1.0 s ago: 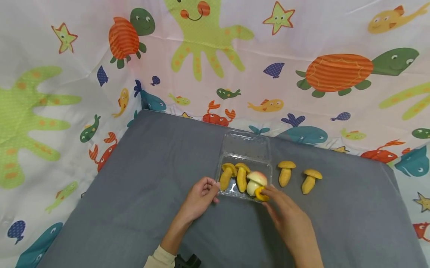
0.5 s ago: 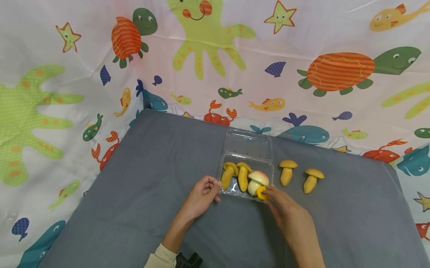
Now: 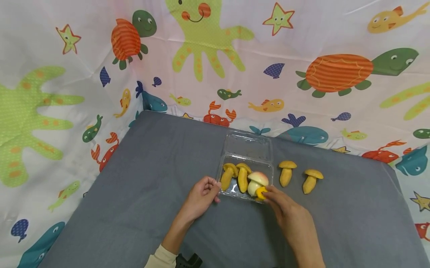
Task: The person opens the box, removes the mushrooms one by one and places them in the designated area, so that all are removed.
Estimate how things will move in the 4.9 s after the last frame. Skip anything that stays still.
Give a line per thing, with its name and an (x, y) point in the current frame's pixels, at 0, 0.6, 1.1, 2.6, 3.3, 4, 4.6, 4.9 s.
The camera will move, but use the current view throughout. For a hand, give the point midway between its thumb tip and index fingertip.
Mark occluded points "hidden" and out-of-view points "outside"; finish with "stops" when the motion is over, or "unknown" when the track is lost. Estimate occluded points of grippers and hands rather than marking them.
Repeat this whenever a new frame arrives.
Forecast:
small bright yellow chanterelle mushroom: (261, 193) (263, 192) (272, 192) (294, 186) (320, 192) (337, 190) (341, 189) (340, 187)
right hand: (267, 197) (270, 188) (280, 185) (297, 186) (328, 184) (346, 183) stops

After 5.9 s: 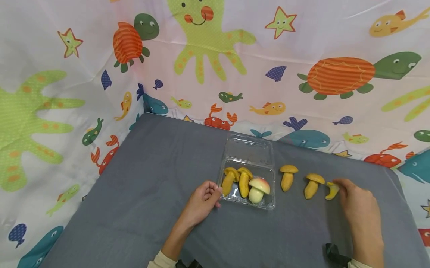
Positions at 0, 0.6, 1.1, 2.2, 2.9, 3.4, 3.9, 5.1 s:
right hand: (338, 184) (336, 183) (337, 180) (286, 158) (253, 164) (239, 169) (236, 170) (234, 170)

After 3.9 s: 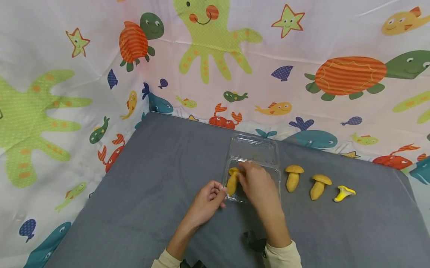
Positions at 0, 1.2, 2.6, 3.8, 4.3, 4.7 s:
ochre long-stemmed mushroom: (233, 180) (232, 182) (233, 178) (264, 169) (283, 171) (295, 175)
right hand: (240, 170) (238, 170) (240, 165) (274, 157) (293, 159) (305, 161)

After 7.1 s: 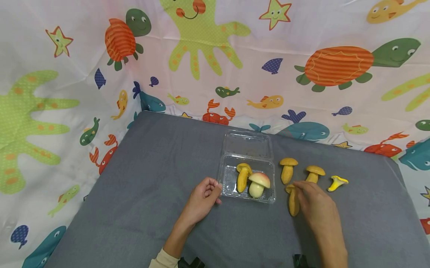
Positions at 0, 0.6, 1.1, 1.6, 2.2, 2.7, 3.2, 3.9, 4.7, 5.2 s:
right hand: (297, 186) (295, 185) (298, 185) (298, 183) (290, 178) (286, 172) (275, 169) (262, 179) stops

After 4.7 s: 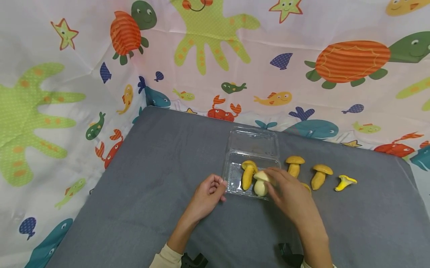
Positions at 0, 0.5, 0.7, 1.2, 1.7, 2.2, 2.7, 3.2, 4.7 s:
cream mushroom with reddish cap: (263, 183) (262, 184) (262, 183) (263, 181) (263, 180) (270, 176) (279, 174) (295, 173) (325, 185)
right hand: (266, 177) (265, 176) (265, 175) (268, 173) (268, 172) (277, 169) (287, 167) (305, 166) (336, 174)

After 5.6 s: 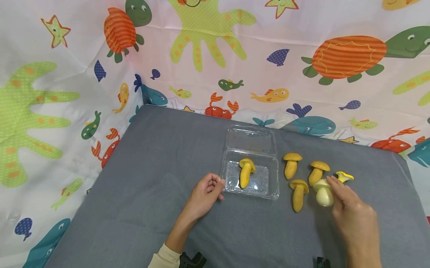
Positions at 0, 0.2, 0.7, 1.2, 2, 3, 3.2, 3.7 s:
right hand: (331, 182) (330, 184) (326, 189) (329, 195) (329, 195) (332, 197) (329, 194) (319, 184)

